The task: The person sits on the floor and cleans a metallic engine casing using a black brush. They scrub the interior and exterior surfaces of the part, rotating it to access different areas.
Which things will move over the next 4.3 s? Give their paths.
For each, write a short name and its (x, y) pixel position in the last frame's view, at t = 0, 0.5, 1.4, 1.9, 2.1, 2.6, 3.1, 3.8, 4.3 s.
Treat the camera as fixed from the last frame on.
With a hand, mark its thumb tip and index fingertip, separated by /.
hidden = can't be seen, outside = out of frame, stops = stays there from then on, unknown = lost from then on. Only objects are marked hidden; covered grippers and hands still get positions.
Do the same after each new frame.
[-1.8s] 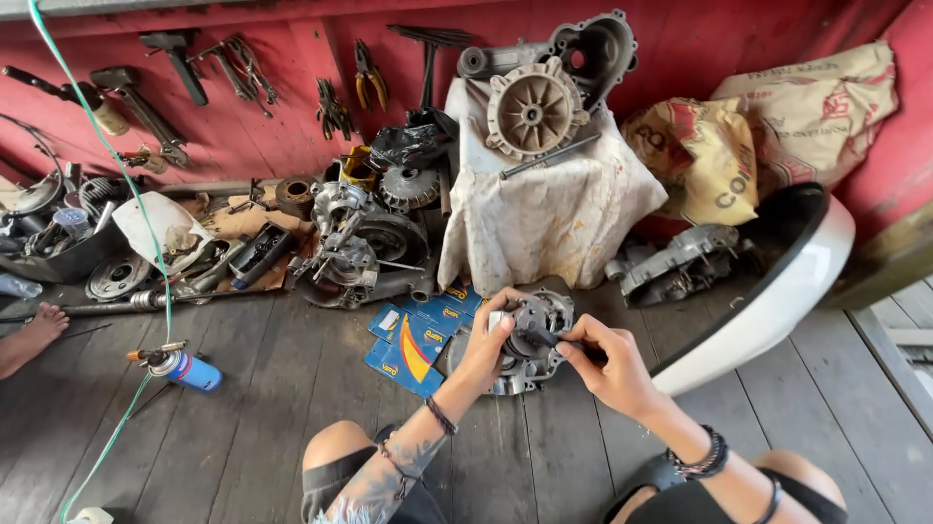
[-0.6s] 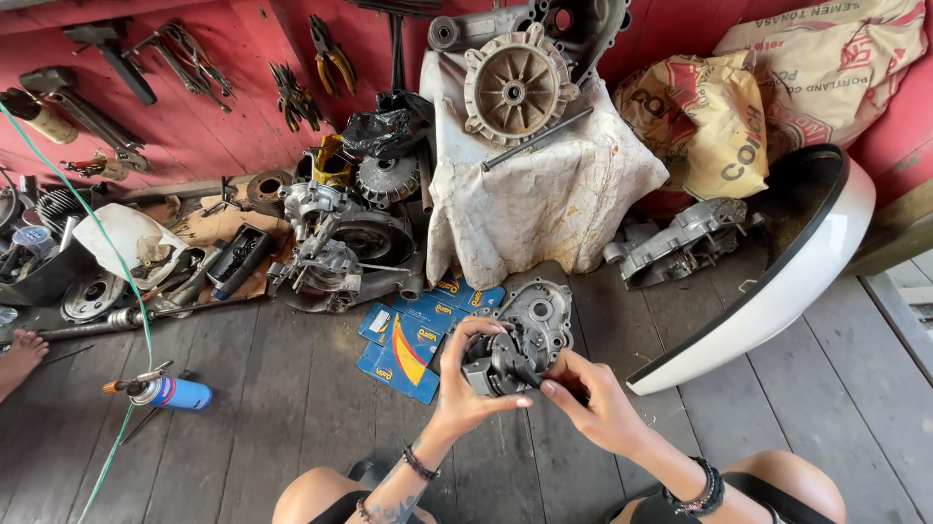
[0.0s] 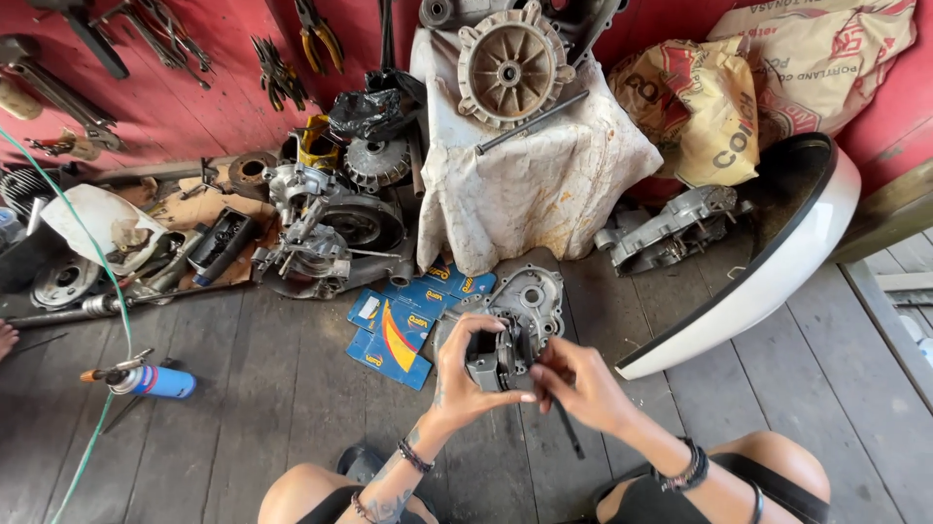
small domed metal engine casing: (494, 358) (512, 355) (523, 337) (520, 340) (516, 341) (517, 347) stops
black brush: (555, 402) (575, 394) (574, 362) (581, 369) (579, 388) (581, 391) (587, 386) (592, 382) (599, 370)
left hand: (534, 397)/(499, 330) (558, 396)/(521, 328) (564, 376)/(531, 304) (559, 375)/(531, 309) (557, 374)/(528, 311) (561, 377)/(531, 315) (565, 385)/(540, 320) (555, 376)/(513, 273) (555, 384)/(523, 280)
right hand: (530, 372)/(544, 381) (552, 378)/(558, 388) (560, 350)/(566, 360) (559, 355)/(563, 362) (550, 373)/(559, 381) (551, 368)/(560, 376) (557, 365)/(565, 373) (559, 349)/(565, 357) (568, 346)/(573, 358)

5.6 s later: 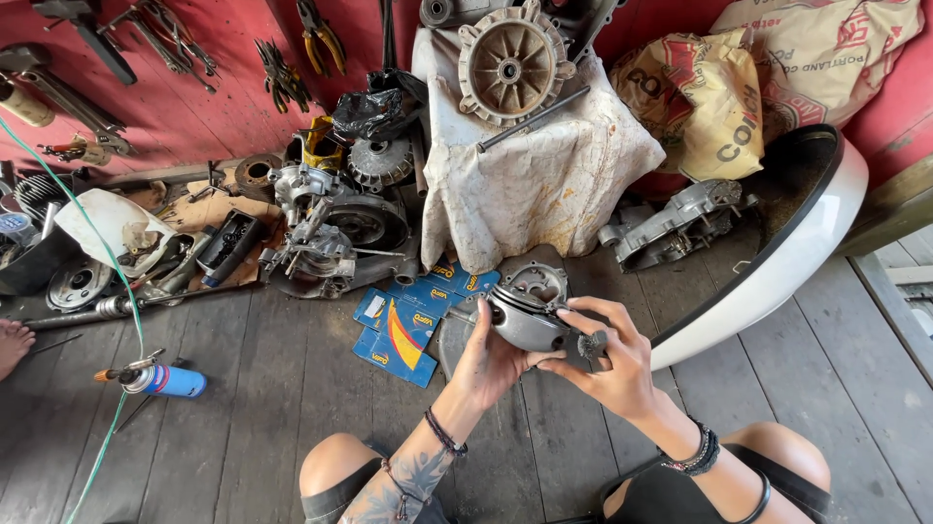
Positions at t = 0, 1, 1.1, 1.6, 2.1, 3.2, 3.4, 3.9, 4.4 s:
small domed metal engine casing: (526, 319) (551, 334) (549, 328) (557, 328) (563, 334) (551, 326) (547, 322) (555, 331) (559, 328)
black brush: (593, 349) (616, 284) (626, 282) (643, 312) (655, 312) (656, 309) (634, 322) (638, 323) (655, 323)
left hand: (479, 294)/(541, 292) (573, 378)/(558, 293) (567, 361)/(543, 292) (558, 351)/(561, 308) (556, 353)/(571, 310) (573, 345)/(549, 295) (557, 343)/(547, 291) (565, 354)/(558, 304) (584, 353)/(560, 299)
right hand: (543, 353)/(559, 306) (577, 324)/(581, 284) (597, 315)/(597, 273) (617, 315)/(629, 314) (588, 344)/(622, 329) (595, 322)/(630, 319) (574, 351)/(601, 337) (568, 354)/(596, 340) (603, 333)/(627, 329)

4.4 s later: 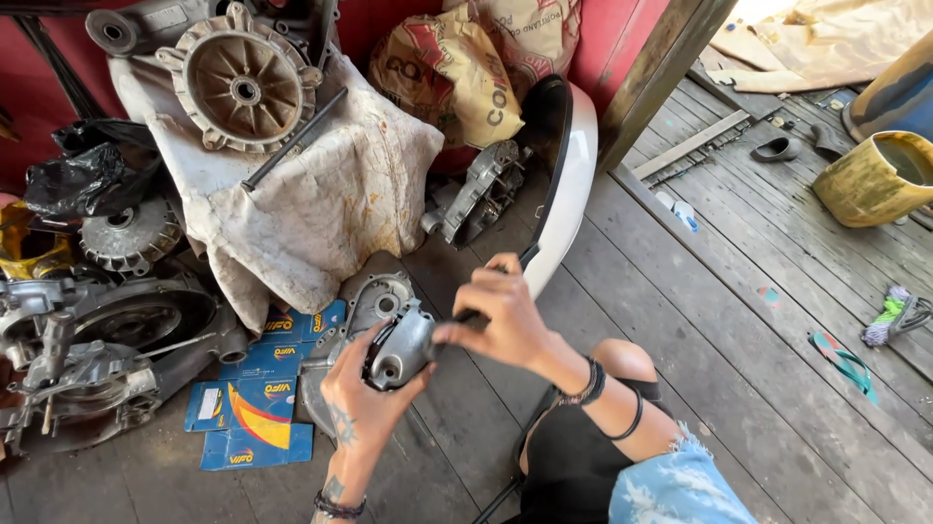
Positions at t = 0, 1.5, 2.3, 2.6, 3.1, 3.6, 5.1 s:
black brush: (478, 309) (471, 313) (469, 313) (465, 316) (477, 306) (473, 309) (461, 322)
left hand: (432, 361)/(388, 320) (429, 360)/(381, 320) (425, 364)/(380, 321) (411, 372)/(381, 322) (423, 364)/(377, 322) (418, 363)/(374, 322) (403, 363)/(371, 324)
right hand: (435, 341)/(459, 323) (422, 346)/(451, 327) (423, 347)/(446, 327) (418, 368)/(440, 341) (425, 342)/(451, 323) (423, 346)/(449, 325) (409, 378)/(436, 347)

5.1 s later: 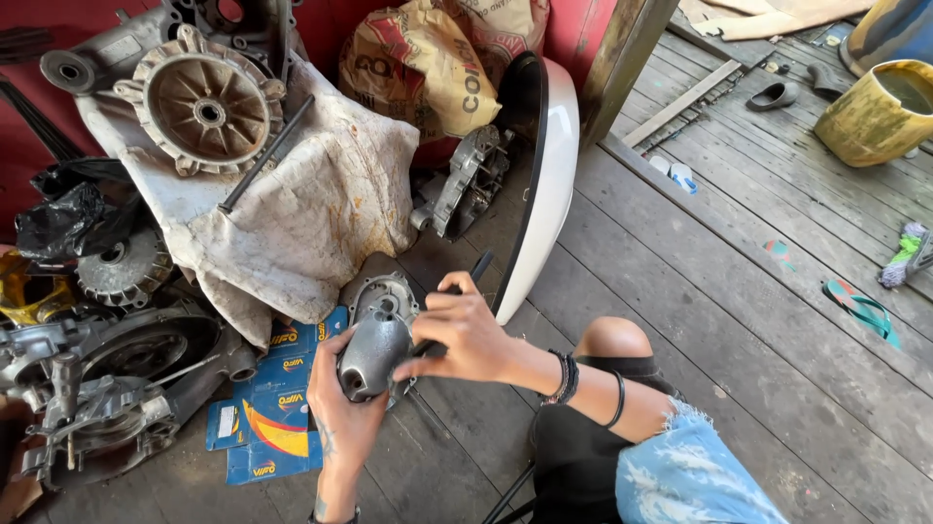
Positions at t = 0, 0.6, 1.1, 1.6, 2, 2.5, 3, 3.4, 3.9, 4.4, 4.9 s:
black brush: (443, 320) (450, 319) (464, 287) (446, 323) (444, 308) (443, 317) (449, 293) (444, 314) (450, 294) (450, 314) (459, 292)
left hand: (391, 368)/(354, 333) (403, 372)/(359, 334) (415, 365)/(362, 328) (403, 366)/(354, 331) (401, 367)/(351, 336) (404, 376)/(356, 338) (396, 371)/(350, 340) (392, 381)/(349, 340) (397, 369)/(346, 341) (399, 372)/(344, 340) (405, 368)/(346, 329)
right hand: (395, 384)/(422, 348) (403, 367)/(437, 340) (418, 314)/(452, 296) (401, 376)/(432, 340) (402, 348)/(433, 319) (397, 371)/(427, 337) (405, 328)/(440, 308) (399, 365)/(428, 332) (404, 331)/(437, 306) (402, 361)/(437, 333) (426, 317)/(449, 294)

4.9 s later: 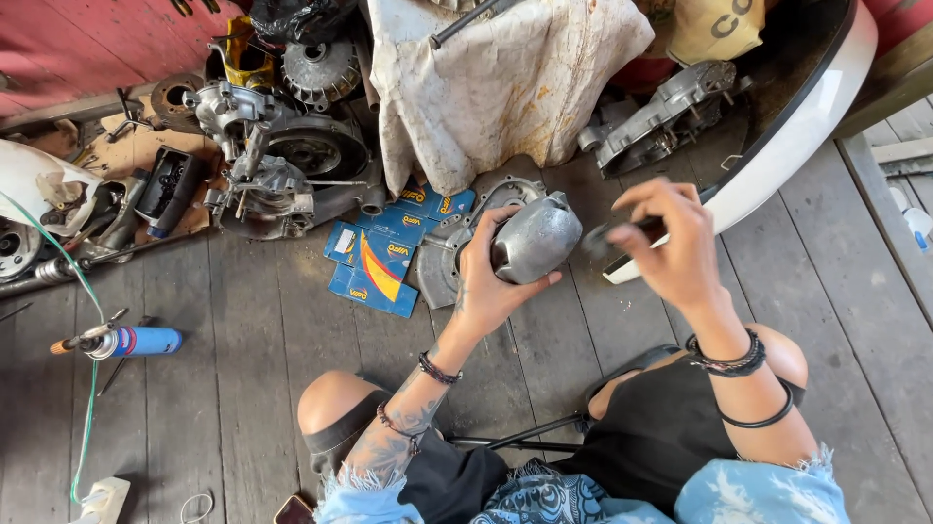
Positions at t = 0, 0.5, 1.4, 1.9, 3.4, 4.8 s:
small domed metal engine casing: (535, 240) (528, 229) (529, 226) (526, 223) (512, 227) (522, 231)
black brush: (649, 227) (613, 251) (619, 251) (597, 275) (612, 247) (638, 232)
left hand: (557, 274)/(518, 210) (536, 266)/(510, 193) (549, 267)/(508, 200) (500, 224)/(508, 205) (526, 230)/(479, 203) (508, 233)/(473, 220)
right hand: (603, 235)/(631, 225) (574, 247)/(575, 242) (584, 246)/(585, 241) (556, 273)/(557, 272) (568, 267)/(576, 258) (592, 239)/(597, 230)

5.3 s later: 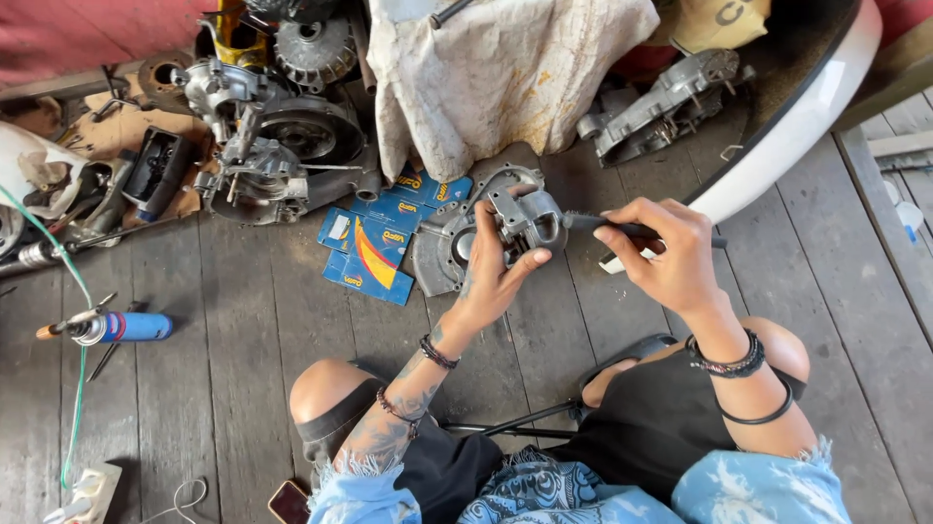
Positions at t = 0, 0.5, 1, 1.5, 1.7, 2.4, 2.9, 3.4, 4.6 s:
small domed metal engine casing: (526, 221) (542, 227) (552, 238) (556, 245) (556, 247) (559, 274) (552, 261) (546, 259) (542, 246)
black brush: (641, 231) (647, 248) (639, 261) (639, 257) (639, 259) (646, 245) (638, 235) (644, 234) (651, 242)
left hand: (551, 249)/(519, 211) (568, 261)/(539, 217) (585, 273)/(543, 220) (583, 286)/(543, 235) (579, 289)/(542, 236) (567, 312)/(563, 266) (556, 290)/(559, 242) (537, 285)/(554, 247) (526, 280)/(544, 246)
right hand: (603, 225)/(606, 225) (604, 241)/(611, 246) (596, 263)/(601, 262) (596, 267)/(604, 262) (591, 271)/(599, 266) (601, 283)/(606, 270) (603, 244)/(607, 233) (606, 242)/(609, 232) (607, 237)/(615, 236)

